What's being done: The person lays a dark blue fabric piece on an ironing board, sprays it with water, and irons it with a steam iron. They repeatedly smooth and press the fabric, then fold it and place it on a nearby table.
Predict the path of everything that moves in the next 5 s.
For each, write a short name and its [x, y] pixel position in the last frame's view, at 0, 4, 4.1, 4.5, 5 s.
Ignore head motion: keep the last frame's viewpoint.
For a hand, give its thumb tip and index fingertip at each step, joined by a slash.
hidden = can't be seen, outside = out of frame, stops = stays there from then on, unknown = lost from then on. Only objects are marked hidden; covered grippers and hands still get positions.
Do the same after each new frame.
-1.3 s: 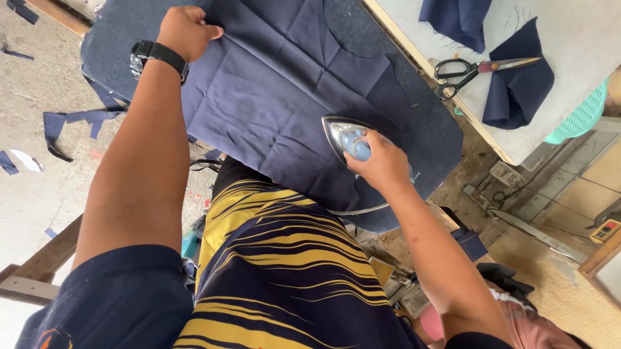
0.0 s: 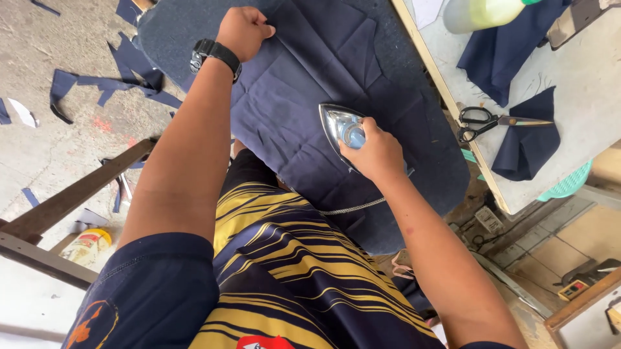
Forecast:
light blue and chrome iron: [353, 139] [375, 162] [368, 150] [358, 144] [325, 96]
right hand: [340, 144]/[363, 128] [365, 163]/[389, 154] [358, 153]/[381, 145] [349, 147]/[373, 139] [315, 97]/[341, 88]

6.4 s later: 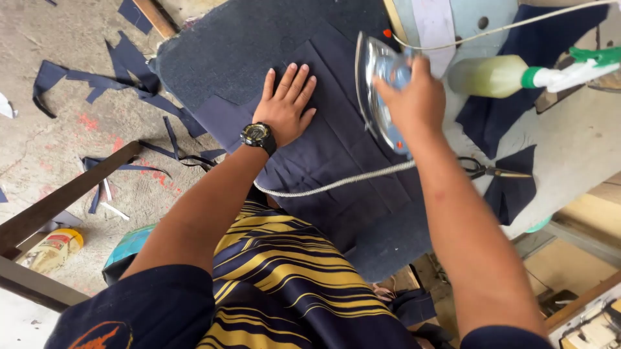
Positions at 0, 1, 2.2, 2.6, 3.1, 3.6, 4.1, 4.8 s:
light blue and chrome iron: [385, 92] [420, 149] [430, 175] [390, 198] [380, 131] [370, 168] [333, 73] [429, 208]
left hand: [317, 109]/[316, 76] [344, 128]/[333, 79] [345, 128]/[334, 79] [346, 129]/[335, 80] [330, 114]/[318, 75] [312, 105]/[299, 67] [232, 87]/[180, 61] [327, 129]/[317, 91]
right hand: [375, 81]/[404, 73] [407, 139]/[435, 139] [418, 157]/[445, 162] [376, 193]/[401, 190] [369, 116]/[396, 112] [358, 166]/[384, 163] [322, 61]/[351, 50] [420, 186]/[439, 193]

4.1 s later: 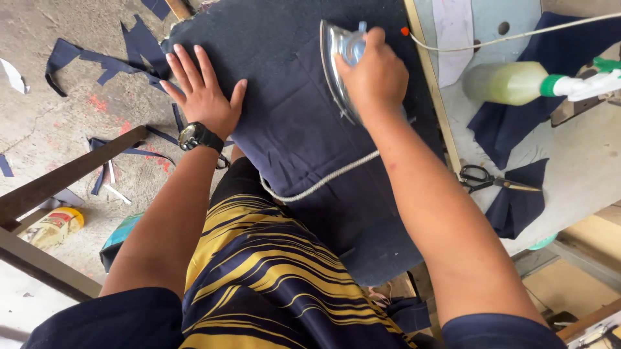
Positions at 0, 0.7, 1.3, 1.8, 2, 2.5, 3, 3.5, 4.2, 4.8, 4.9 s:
light blue and chrome iron: [349, 70] [435, 215] [393, 225] [425, 208] [415, 255] [417, 267] [433, 283] stops
large dark blue fabric panel: [315, 136] [315, 136] [315, 136] [315, 136] [315, 136] [315, 136] [325, 137] [326, 144] [319, 149] [313, 147] [309, 145]
left hand: [246, 77]/[197, 46] [338, 128]/[331, 88] [262, 149]/[230, 118] [236, 168]/[201, 138] [259, 173]/[241, 136] [379, 212]/[395, 188] [381, 219]/[389, 195] [370, 192]/[354, 187] [353, 186]/[342, 193] [348, 189]/[335, 191] [347, 190]/[335, 191]
right hand: [339, 58]/[369, 48] [427, 193]/[446, 202] [384, 209]/[412, 209] [433, 181]/[461, 185] [436, 231]/[454, 243] [436, 252]/[461, 263] [424, 184]/[426, 184] [370, 221]/[371, 224] [385, 201]/[387, 204] [367, 201]/[370, 197] [362, 198]/[366, 193]

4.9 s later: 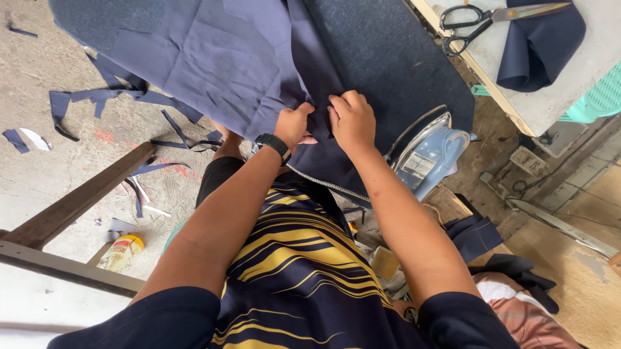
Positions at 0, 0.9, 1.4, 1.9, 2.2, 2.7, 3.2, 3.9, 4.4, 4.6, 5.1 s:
light blue and chrome iron: [425, 155] [425, 155] [425, 155] [425, 155] [425, 155] [425, 155] [417, 184] [391, 183] [415, 150] [412, 150] [373, 106]
large dark blue fabric panel: [247, 71] [248, 70] [245, 67] [254, 66] [255, 65] [270, 67] stops
left hand: [315, 107]/[310, 117] [313, 109]/[314, 120] [315, 107]/[313, 118] [315, 106]/[313, 117] [370, 105]/[361, 113] [347, 128]/[356, 93] [357, 136]/[365, 99] [339, 111]/[345, 77] [305, 82]/[300, 43] [289, 46]/[275, 1] [249, 10]/outside
right hand: [333, 108]/[333, 100] [340, 98]/[342, 98] [342, 101]/[342, 99] [404, 91]/[421, 83] [479, 131]/[487, 119] [441, 157]/[459, 158] [432, 156]/[428, 159] [381, 162]/[400, 153] [421, 121]/[430, 120] [413, 134]/[422, 129] [377, 97]/[393, 84]

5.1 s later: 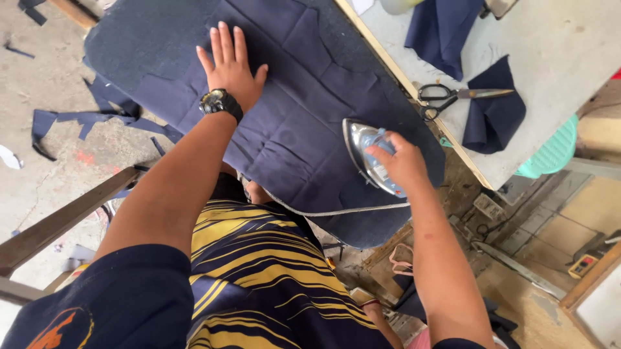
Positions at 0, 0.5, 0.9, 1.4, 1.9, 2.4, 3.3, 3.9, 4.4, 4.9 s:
light blue and chrome iron: [375, 157] [360, 168] [294, 86] [254, 79] [195, 16] outside [291, 23] [351, 59] [351, 137] [396, 121]
large dark blue fabric panel: [277, 111] [280, 107] [268, 108] [266, 100] [247, 113] [257, 112] [262, 99] [271, 98] [282, 100] [285, 101]
left hand: [267, 65]/[238, 28] [235, 39]/[213, 21] [228, 38]/[216, 38] [223, 30]/[222, 34] [201, 38]/[202, 54] [198, 42]/[201, 58] [228, 33]/[225, 40] [226, 41]/[220, 45] [227, 38]/[219, 42] [226, 34]/[218, 40]
right hand: [372, 147]/[384, 137] [361, 165]/[375, 151] [297, 83]/[318, 73] [280, 99]/[303, 83] [232, 33]/[262, 28] outside [316, 53]/[341, 56] [362, 61]/[383, 69] [357, 150]/[373, 148] [394, 126]/[411, 131]

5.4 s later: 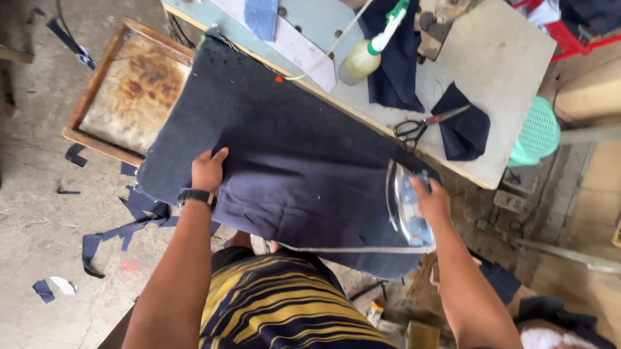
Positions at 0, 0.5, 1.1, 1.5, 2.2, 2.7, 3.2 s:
light blue and chrome iron: [409, 206] [373, 226] [173, 192] [127, 124] [103, 115] hidden hidden
large dark blue fabric panel: [296, 202] [53, 298] [40, 348] outside outside outside outside
left hand: [223, 148]/[219, 150] outside outside outside outside outside outside
right hand: [411, 179]/[422, 181] [375, 214]/[378, 183] [171, 171]/[162, 127] [127, 95]/[149, 68] [89, 79]/[88, 57] outside outside

